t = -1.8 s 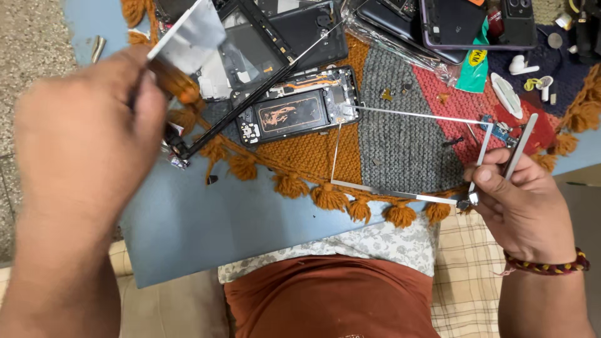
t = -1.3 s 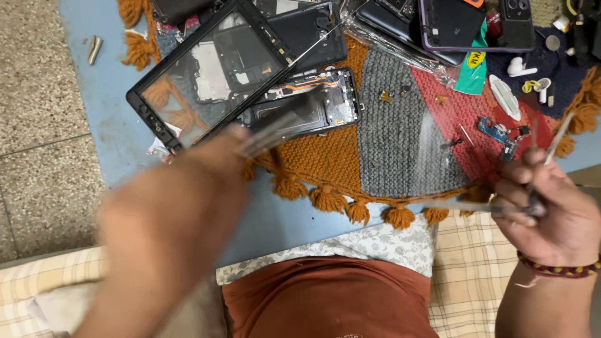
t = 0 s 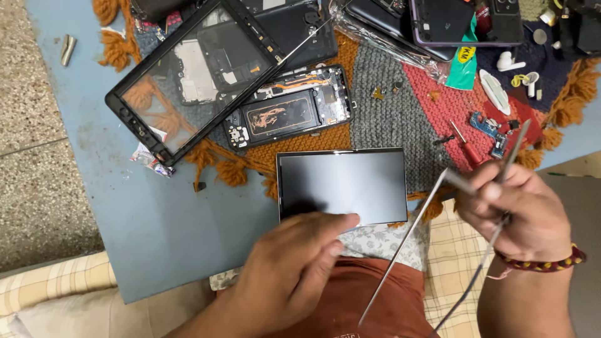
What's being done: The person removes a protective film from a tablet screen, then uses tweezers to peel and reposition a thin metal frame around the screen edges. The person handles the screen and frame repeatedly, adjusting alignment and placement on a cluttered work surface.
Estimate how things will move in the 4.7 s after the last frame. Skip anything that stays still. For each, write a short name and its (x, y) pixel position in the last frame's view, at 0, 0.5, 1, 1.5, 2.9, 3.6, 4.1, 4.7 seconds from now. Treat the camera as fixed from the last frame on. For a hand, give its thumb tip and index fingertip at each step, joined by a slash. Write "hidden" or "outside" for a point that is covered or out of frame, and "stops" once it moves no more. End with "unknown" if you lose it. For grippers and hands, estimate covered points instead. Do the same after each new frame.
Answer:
thin silver metal frame: (434, 258) (399, 282) (368, 267) (355, 270) (344, 229) (355, 200) (349, 195) (348, 193)
steel tweezers: (511, 158) (448, 184) (473, 167) (459, 218) (491, 176) (473, 170) (425, 157) (416, 158)
small black square component: (505, 218) (460, 209) (401, 196) (385, 199) (446, 126) stops
left hand: (338, 247)/(353, 219) (342, 262)/(359, 238) (338, 260)/(354, 241) (312, 270)/(324, 265) (283, 240)/(291, 231) (302, 240)/(314, 229) (311, 266)/(319, 261) (293, 215)/(278, 190)
right hand: (494, 189)/(478, 188) (429, 210)/(414, 209) (466, 186)/(439, 180) (423, 245)/(417, 221) (455, 173)/(458, 163) (433, 192)/(429, 181) (405, 164)/(404, 148) (401, 164)/(401, 147)

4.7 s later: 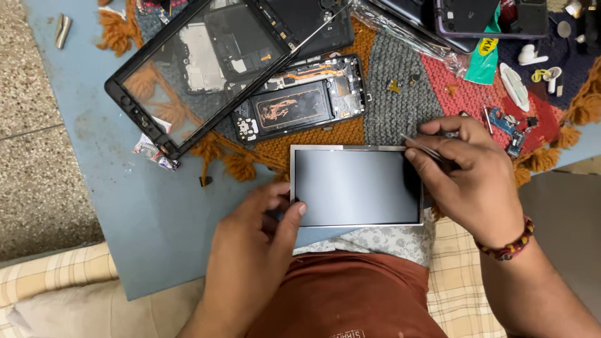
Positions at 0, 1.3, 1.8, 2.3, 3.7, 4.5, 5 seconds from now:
tablet LCD panel: (357, 187) (358, 203) (360, 193) (363, 193) (354, 217) (356, 217) (361, 221)
thin silver metal frame: (357, 186) (357, 203) (360, 194) (363, 194) (353, 213) (356, 215) (361, 221)
steel tweezers: (428, 151) (467, 183) (470, 191) (481, 193) (474, 224) (482, 211) (483, 212)
left hand: (299, 208)/(283, 181) (295, 224)/(292, 229) (294, 223)/(292, 238) (295, 226)/(303, 227) (317, 233)/(320, 214) (323, 232)/(325, 216) (317, 242)/(315, 227)
right hand: (412, 156)/(413, 139) (433, 180)/(440, 166) (438, 167)/(453, 158) (443, 166)/(456, 147) (421, 207)/(435, 192) (424, 212)/(433, 195) (430, 221)/(435, 201)

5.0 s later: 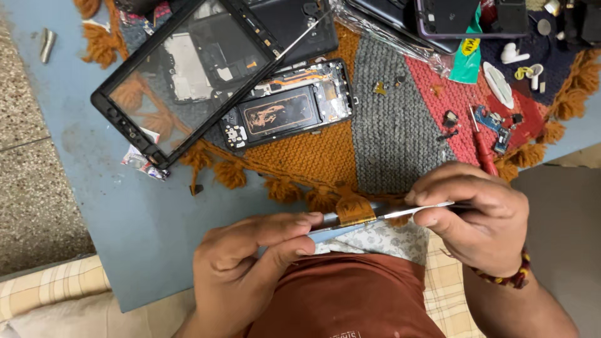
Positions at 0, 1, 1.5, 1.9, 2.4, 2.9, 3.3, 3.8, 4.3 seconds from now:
tablet LCD panel: (349, 222) (342, 228) (366, 200) (361, 199) (364, 212) (370, 214) (369, 210) (383, 201) (388, 199)
thin silver metal frame: (349, 222) (342, 228) (366, 193) (361, 198) (364, 215) (370, 220) (369, 215) (383, 205) (387, 203)
steel tweezers: (470, 207) (434, 325) (535, 218) (506, 205) (495, 228) (480, 231) (467, 250) (493, 234) (518, 218)
left hand: (305, 245)/(304, 230) (285, 221)/(294, 197) (307, 221)/(312, 205) (313, 215)/(319, 198) (333, 235)/(338, 220) (353, 239)/(351, 221) (354, 231)/(353, 216) (370, 228)/(371, 201) (375, 224)/(376, 199)
right hand: (418, 218)/(422, 198) (410, 268)/(406, 265) (447, 186)/(461, 160) (429, 191)/(432, 171) (422, 211)/(424, 197) (415, 224)/(412, 211) (409, 215)/(414, 200) (438, 200)/(445, 175) (445, 200)/(448, 186)

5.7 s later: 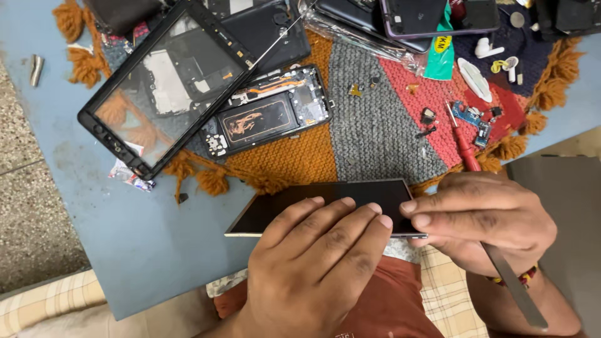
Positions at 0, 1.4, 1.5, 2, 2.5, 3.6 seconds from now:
tablet LCD panel: (327, 207) (320, 218) (317, 218) (320, 218) (325, 217) (330, 186)
thin silver metal frame: (327, 207) (320, 218) (317, 218) (320, 218) (325, 217) (330, 186)
steel tweezers: (512, 284) (486, 299) (482, 299) (478, 305) (504, 312) (436, 162)
left hand: (375, 262)/(381, 220) (371, 258)/(366, 241) (372, 259)/(365, 241) (383, 261)/(377, 239) (386, 260)/(393, 239) (324, 246)/(321, 218)
right hand: (414, 238)/(422, 216) (397, 239)/(415, 229) (395, 239)/(412, 228) (399, 249)/(416, 236) (409, 259)/(421, 237) (399, 177)/(392, 163)

